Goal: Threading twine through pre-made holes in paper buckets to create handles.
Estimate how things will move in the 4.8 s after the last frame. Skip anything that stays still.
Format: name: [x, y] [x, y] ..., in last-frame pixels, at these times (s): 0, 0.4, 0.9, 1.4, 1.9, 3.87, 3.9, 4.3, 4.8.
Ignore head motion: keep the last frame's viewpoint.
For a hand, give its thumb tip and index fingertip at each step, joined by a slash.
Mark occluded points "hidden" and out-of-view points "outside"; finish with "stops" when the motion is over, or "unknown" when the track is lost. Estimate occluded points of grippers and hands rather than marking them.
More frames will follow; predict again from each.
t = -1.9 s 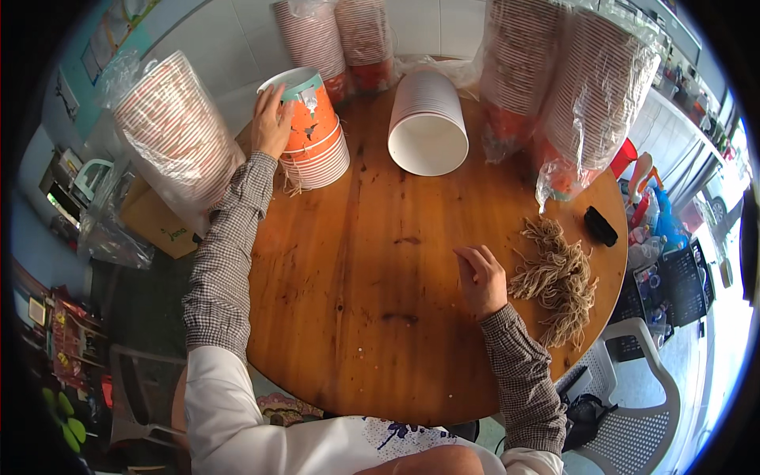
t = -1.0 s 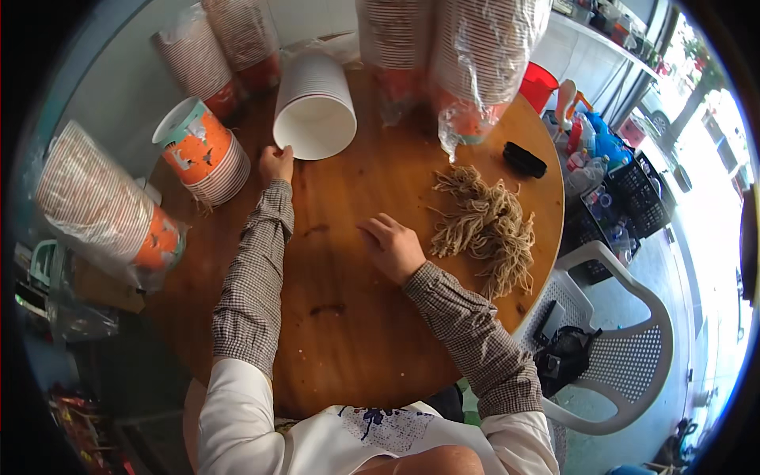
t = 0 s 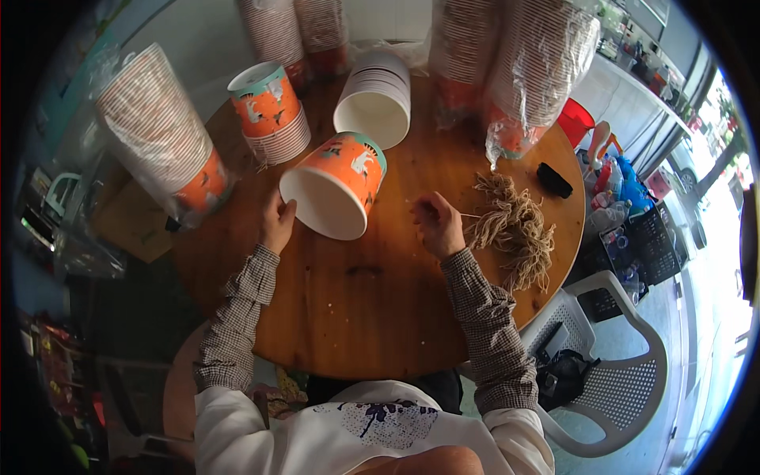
orange printed paper bucket: [336, 184] [293, 196] [293, 196] [293, 196] [293, 196] [345, 188] [345, 189] [343, 190] [334, 197]
single strand of twine: [461, 215] [411, 229] [400, 232] [394, 233] [397, 234] [421, 217] stops
left hand: [295, 198]/[290, 180] [308, 213]/[310, 214] [353, 223]/[345, 231] [354, 232]/[351, 230] [354, 232]/[350, 227] [357, 226]/[358, 205] [357, 227]/[359, 205] [363, 230]/[360, 209] [360, 232]/[363, 222]
right hand: [421, 204]/[421, 204] [370, 214]/[369, 215] [363, 233]/[364, 229] [365, 236]/[369, 230] [367, 233]/[372, 229] [375, 222]/[374, 218] [374, 223]/[373, 219] [372, 225]/[373, 218] [370, 230]/[373, 221]

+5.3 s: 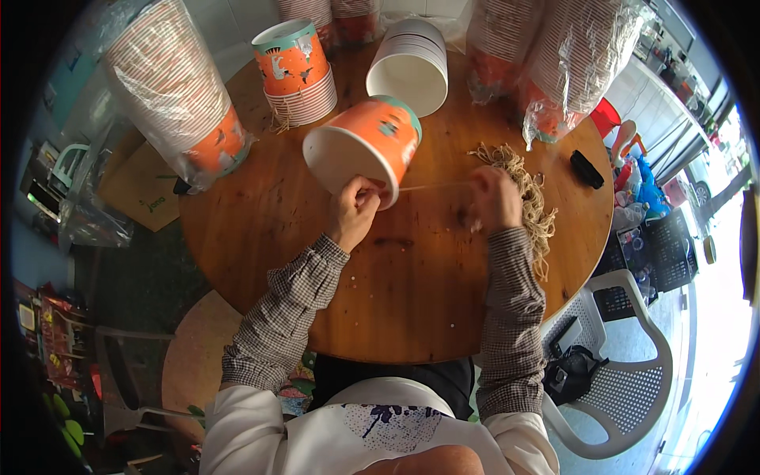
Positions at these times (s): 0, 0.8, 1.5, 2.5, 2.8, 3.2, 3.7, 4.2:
orange printed paper bucket: [362, 147] [358, 157] [338, 147] [338, 163] [375, 148] [360, 163] [352, 157] [358, 155]
single strand of twine: [433, 185] [425, 212] [432, 190] [379, 245] [392, 240] [397, 239] [398, 239] [390, 241]
left hand: [380, 191]/[378, 192] [376, 191]/[380, 193] [372, 177]/[380, 176] [370, 184]/[374, 180] [391, 203]/[396, 201] [373, 183]/[380, 182] [388, 192]/[392, 187] [369, 182]/[383, 190]
right hand: [477, 181]/[480, 177] [436, 195]/[428, 181] [391, 202]/[392, 192] [389, 227]/[380, 218] [412, 195]/[410, 184] [415, 196]/[417, 179] [418, 193]/[418, 187] [397, 210]/[395, 201]

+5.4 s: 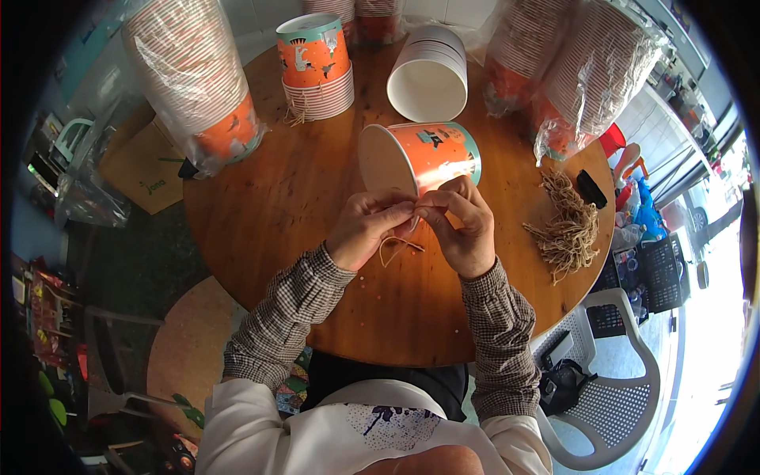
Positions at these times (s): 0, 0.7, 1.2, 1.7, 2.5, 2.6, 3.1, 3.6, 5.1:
left hand: [407, 204]/[419, 204] [406, 196]/[412, 199] [403, 196]/[405, 192] [404, 203]/[408, 190] [403, 199]/[409, 204] stops
right hand: [420, 212]/[422, 201] [418, 204]/[422, 198] [415, 210]/[421, 203] [419, 206]/[424, 204] [420, 204]/[424, 195] [419, 204]/[424, 197] [421, 204]/[423, 196] [417, 209]/[419, 195] [450, 188]/[453, 186]

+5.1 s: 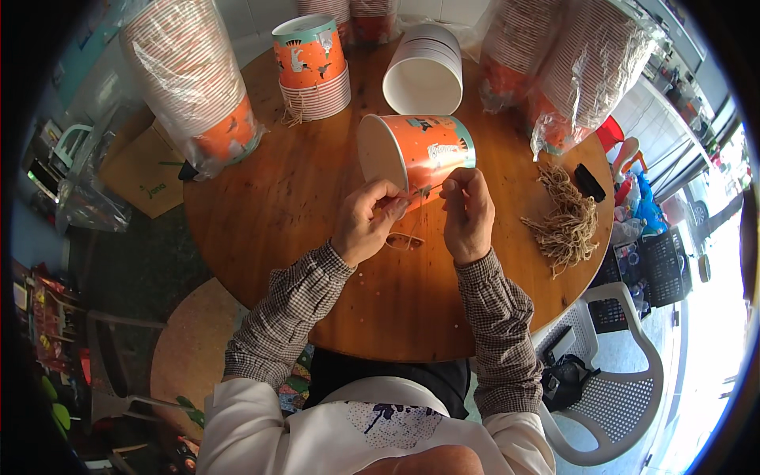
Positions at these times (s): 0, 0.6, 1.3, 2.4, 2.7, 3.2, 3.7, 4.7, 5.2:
orange printed paper bucket: [416, 153] [414, 147] [419, 152] [415, 247] [417, 247] [439, 224] [425, 205] stops
single strand of twine: [403, 237] [400, 238] [408, 229] [444, 175] [461, 166] [479, 170] [476, 194] [487, 216] [489, 217]
left hand: [403, 203]/[401, 201] [396, 188]/[399, 189] [389, 185]/[399, 171] [433, 160]/[438, 152] [445, 181]/[440, 178] [420, 155]/[415, 152] [438, 233]/[463, 241] [433, 295]/[426, 299] [447, 298]/[443, 297]
right hand: [447, 184]/[450, 181] [440, 183]/[428, 189] [422, 196]/[422, 193] [445, 151]/[444, 144] [477, 133]/[480, 129] [527, 153]/[526, 147] [521, 247]/[509, 228] [458, 310]/[459, 307] [452, 310]/[458, 305]

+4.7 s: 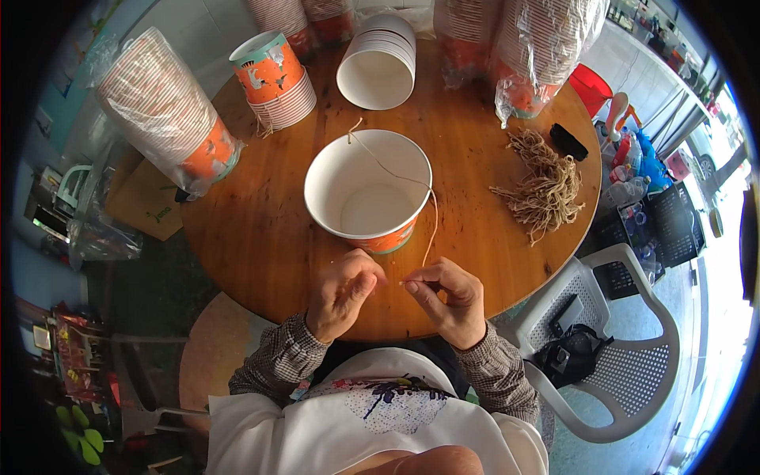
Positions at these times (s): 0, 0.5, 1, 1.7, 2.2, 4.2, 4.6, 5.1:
orange printed paper bucket: [368, 191] [368, 191] [368, 191] [368, 191] [361, 190] [383, 194] stops
single strand of twine: [429, 190] [430, 191] [428, 189] [425, 186] [412, 179] [401, 186] stops
left hand: [380, 273]/[380, 278] [399, 275]/[394, 274] [395, 277]/[391, 271] [380, 251]/[381, 226] [380, 238]/[388, 220] [386, 220]/[381, 217] [391, 223]/[389, 218] [385, 229]/[382, 229]
right hand: [412, 285]/[412, 282] [407, 286]/[411, 280] [402, 286]/[408, 281] [402, 249]/[402, 248] [395, 239]/[397, 239] [385, 239]/[395, 197] [405, 231]/[402, 206] [420, 215]/[420, 206]

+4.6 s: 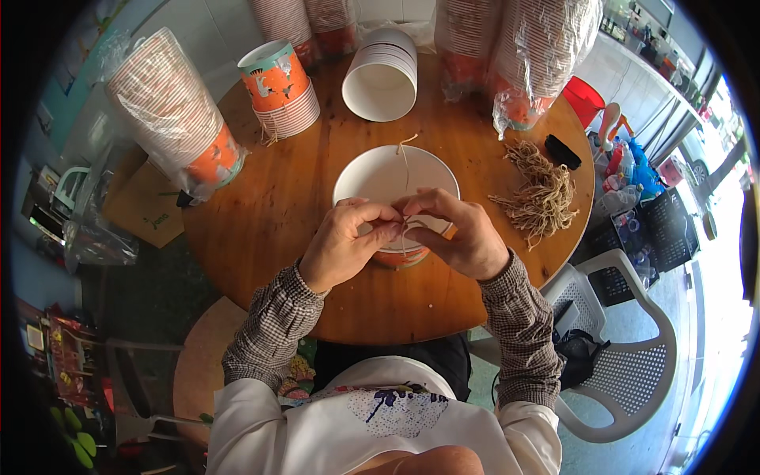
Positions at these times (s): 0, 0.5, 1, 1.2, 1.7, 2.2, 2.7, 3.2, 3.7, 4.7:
orange printed paper bucket: [395, 202] [391, 203] [399, 209] [399, 209] [405, 213] [407, 217] [402, 220] [402, 219] [393, 218] [394, 225]
single strand of twine: [406, 192] [409, 196] [413, 201] [412, 199] [414, 198] [422, 209] [421, 209] [424, 208] [403, 210] [414, 213]
left hand: [399, 226]/[397, 222] [394, 231]/[390, 232] [396, 226]/[400, 219] [389, 220]/[394, 204] [400, 232]/[400, 220] [397, 228]/[393, 216] [395, 232]/[388, 222] [393, 235]/[395, 224] [393, 236]/[402, 240] [381, 248]/[378, 244]
right hand: [413, 234]/[411, 209] [427, 218]/[428, 210] [430, 230]/[433, 220] [428, 242]/[424, 232] [424, 225]/[420, 212] [415, 243]/[420, 236] [411, 244]/[415, 238] [414, 240]/[419, 236] [415, 246]/[415, 236] [415, 237]/[416, 236]

